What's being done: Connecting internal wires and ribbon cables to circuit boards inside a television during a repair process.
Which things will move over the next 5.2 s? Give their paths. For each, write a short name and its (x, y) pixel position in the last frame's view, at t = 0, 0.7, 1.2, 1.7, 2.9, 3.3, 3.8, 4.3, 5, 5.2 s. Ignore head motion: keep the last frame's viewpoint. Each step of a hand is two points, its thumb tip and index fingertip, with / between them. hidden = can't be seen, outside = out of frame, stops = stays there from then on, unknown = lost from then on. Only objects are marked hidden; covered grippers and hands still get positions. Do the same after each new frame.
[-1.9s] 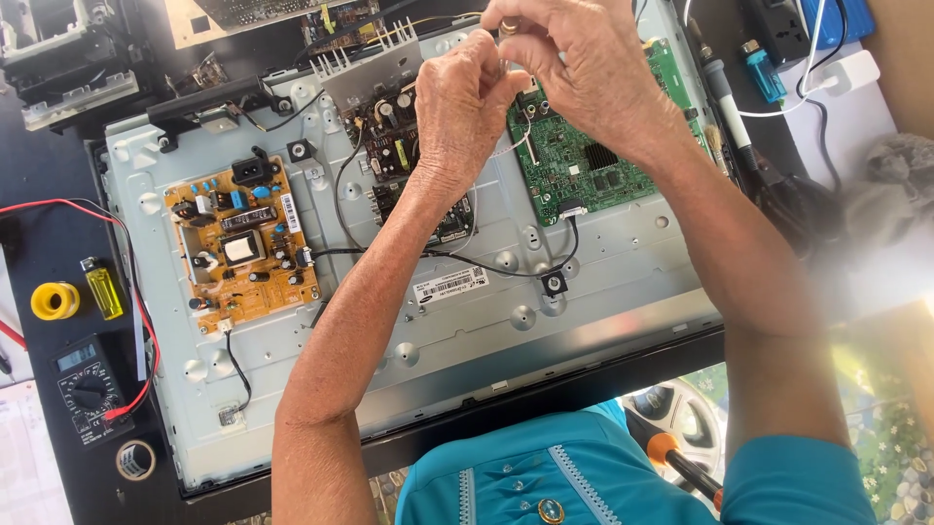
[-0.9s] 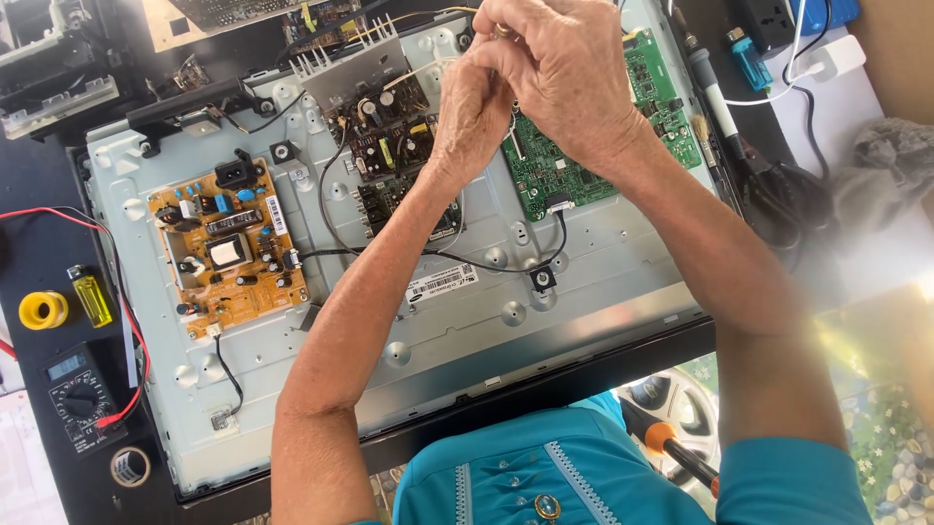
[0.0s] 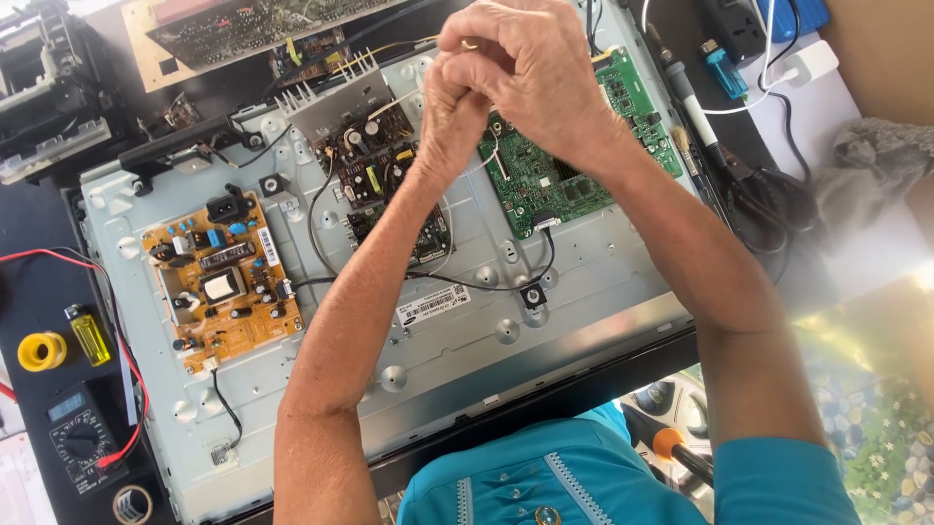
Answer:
clear-handled tester screwdriver with brass cap: (473, 48) (479, 45) (469, 70) (491, 55) (528, 77) (543, 81) (509, 104) (508, 99) (508, 84) (500, 78)
left hand: (490, 83)/(505, 80) (521, 54)/(534, 35) (483, 58)/(485, 54) (518, 53)/(516, 58) (451, 110)/(474, 115) (458, 116)/(472, 111) (443, 117)/(487, 109) (463, 116)/(473, 119) (508, 114)/(503, 94) (500, 104)/(499, 101)
right hand: (444, 57)/(444, 59) (474, 58)/(471, 44) (449, 71)/(475, 71) (480, 57)/(477, 53) (551, 47)/(542, 40) (566, 54)/(562, 48) (521, 86)/(520, 76) (524, 79)/(519, 73) (502, 88)/(493, 68) (468, 102)/(499, 71)

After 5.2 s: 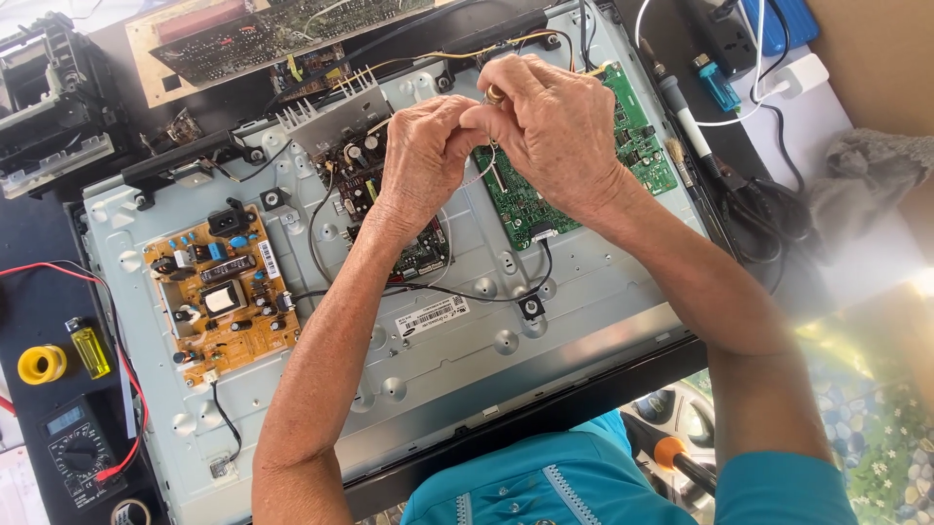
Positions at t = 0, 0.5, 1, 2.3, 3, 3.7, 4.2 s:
clear-handled tester screwdriver with brass cap: (493, 98) (470, 115) hidden (536, 102) (503, 135) (523, 192) (609, 202)
left hand: (495, 122)/(493, 118) (502, 111)/(465, 116) (491, 110)/(477, 112) (462, 131)/(454, 109) (437, 101)/(437, 92) (455, 189)/(451, 186) (448, 214)/(456, 210)
right hand: (462, 121)/(492, 91) (504, 102)/(467, 105) (449, 87)/(484, 91) (538, 65)/(566, 71) (514, 114)/(521, 115) (541, 193)/(548, 189) (660, 187)/(660, 185)

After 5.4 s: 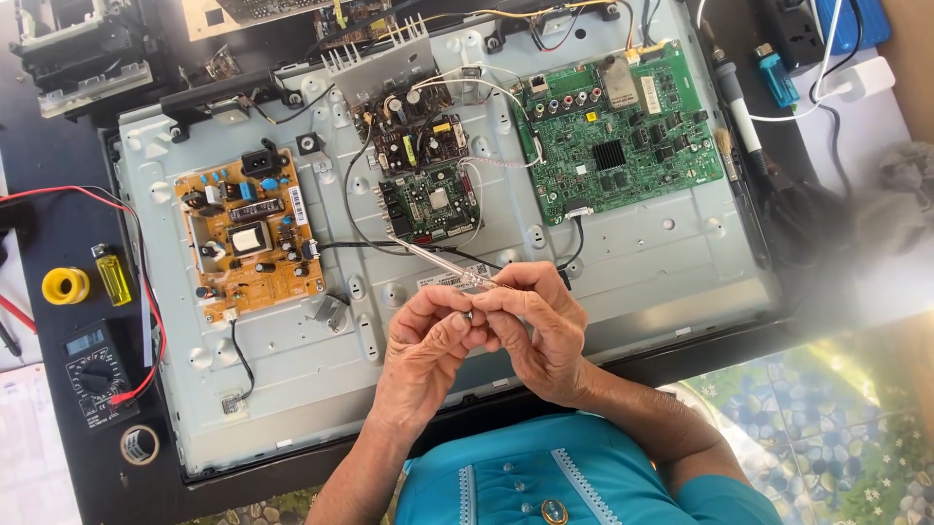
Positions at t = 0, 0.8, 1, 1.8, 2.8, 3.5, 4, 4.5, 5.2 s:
clear-handled tester screwdriver with brass cap: (464, 274) (467, 280) (465, 281) (470, 280) (465, 291) (516, 283) (531, 290) (522, 293) (519, 293)
left hand: (468, 316)/(470, 300) (486, 310)/(475, 296) (487, 311)/(477, 302) (477, 323)/(476, 311) (461, 314)/(448, 317) (417, 288)/(429, 292) (402, 324)/(398, 320) (401, 308)/(402, 315) (395, 316)/(405, 315)
right hand: (495, 306)/(481, 296) (483, 310)/(484, 303) (487, 307)/(486, 304) (484, 311)/(490, 301) (476, 322)/(469, 321) (528, 306)/(531, 297) (540, 310)/(545, 303) (533, 313)/(538, 306) (529, 311)/(533, 305)

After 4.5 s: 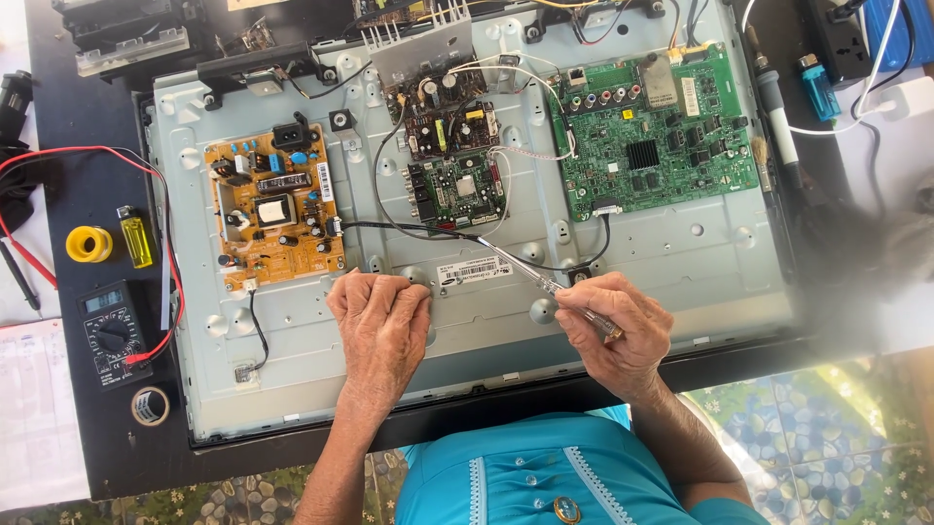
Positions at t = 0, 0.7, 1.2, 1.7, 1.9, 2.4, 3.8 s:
clear-handled tester screwdriver with brass cap: (549, 284) (546, 285) (547, 282) (549, 282) (549, 283) (551, 286) (565, 296)
small metal screw: hidden hidden (442, 293) (450, 289) (453, 285) (367, 284) (467, 276)
left hand: (423, 291)/(424, 297) (416, 298)/(427, 297) (432, 293)/(435, 297) (446, 293)/(444, 293) (446, 290)/(445, 295) (362, 285)/(364, 281) (457, 273)/(468, 266)
right hand: (558, 306)/(565, 299) (554, 303)/(559, 298) (557, 303)/(562, 297) (558, 302)/(562, 296) (558, 303)/(562, 298) (560, 304)/(564, 299) (585, 315)/(587, 302)

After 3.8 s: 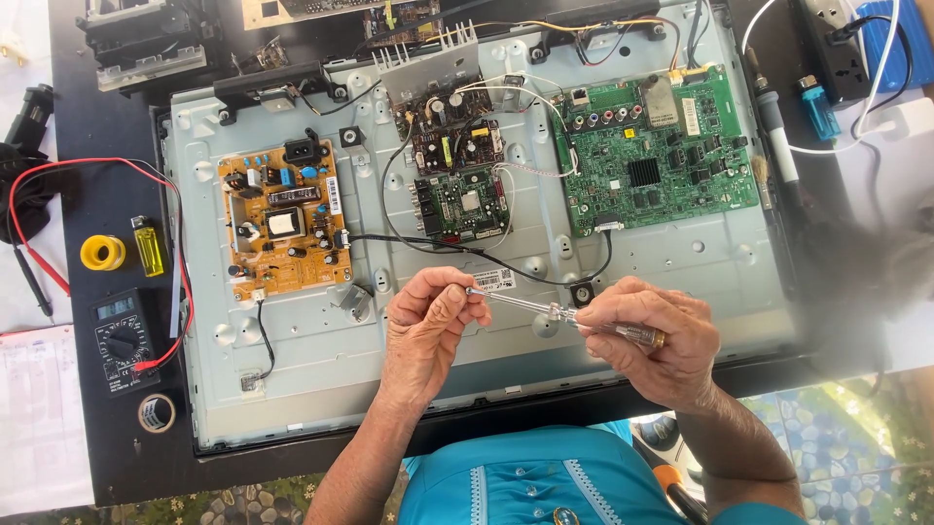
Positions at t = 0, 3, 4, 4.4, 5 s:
clear-handled tester screwdriver with brass cap: (563, 314) (736, 257) (554, 198) (555, 193) (574, 204)
small metal screw: (468, 292) (504, 249) (490, 167) (498, 164) (516, 184)
left hand: (458, 288)/(469, 282) (495, 256)/(508, 240) (493, 179)/(486, 145) (499, 175)/(510, 160) (515, 194)/(528, 186)
right hand: (583, 333)/(585, 321) (656, 251)/(640, 255) (491, 156)/(518, 164) (523, 136)/(527, 157) (557, 147)/(526, 173)

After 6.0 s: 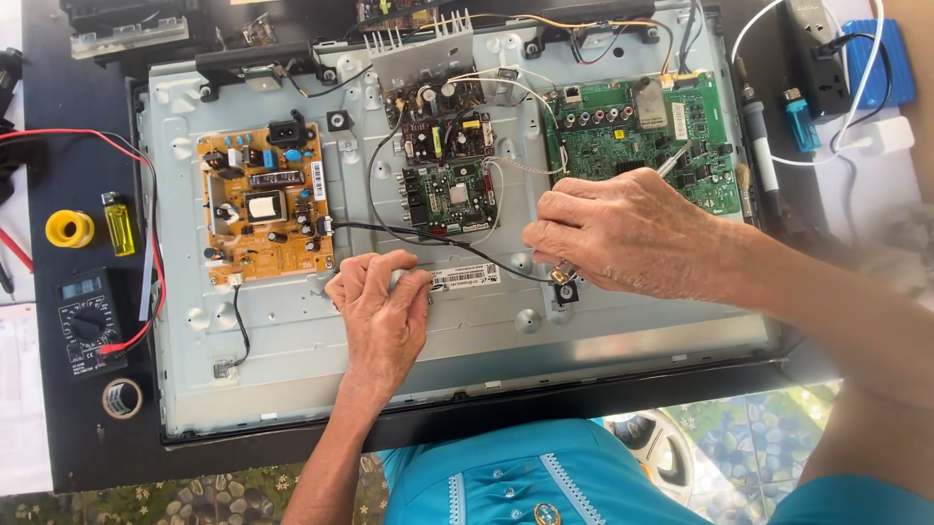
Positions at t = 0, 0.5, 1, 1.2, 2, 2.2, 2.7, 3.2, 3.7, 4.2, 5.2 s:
clear-handled tester screwdriver with brass cap: (572, 267) (589, 261) (611, 231) (617, 229) (662, 190) (656, 189) (636, 182) (621, 180) stops
left hand: (424, 272)/(430, 279) (414, 280)/(423, 281) (414, 291)/(426, 285) (415, 291)/(423, 289) (511, 239)/(530, 213) (563, 214)/(589, 192) (582, 201)/(595, 196) (591, 200)/(578, 205) (594, 195)/(591, 189) (598, 191)/(589, 191) (596, 191)/(577, 200)
right hand: (537, 236)/(550, 241) (559, 248)/(566, 245) (593, 215)/(601, 214) (607, 204)/(606, 204) (618, 192)/(617, 195) (606, 186)/(609, 191) (598, 182)/(601, 186) (589, 187)/(600, 184) (595, 180)/(601, 168) (590, 174)/(602, 147) (594, 178)/(607, 142)

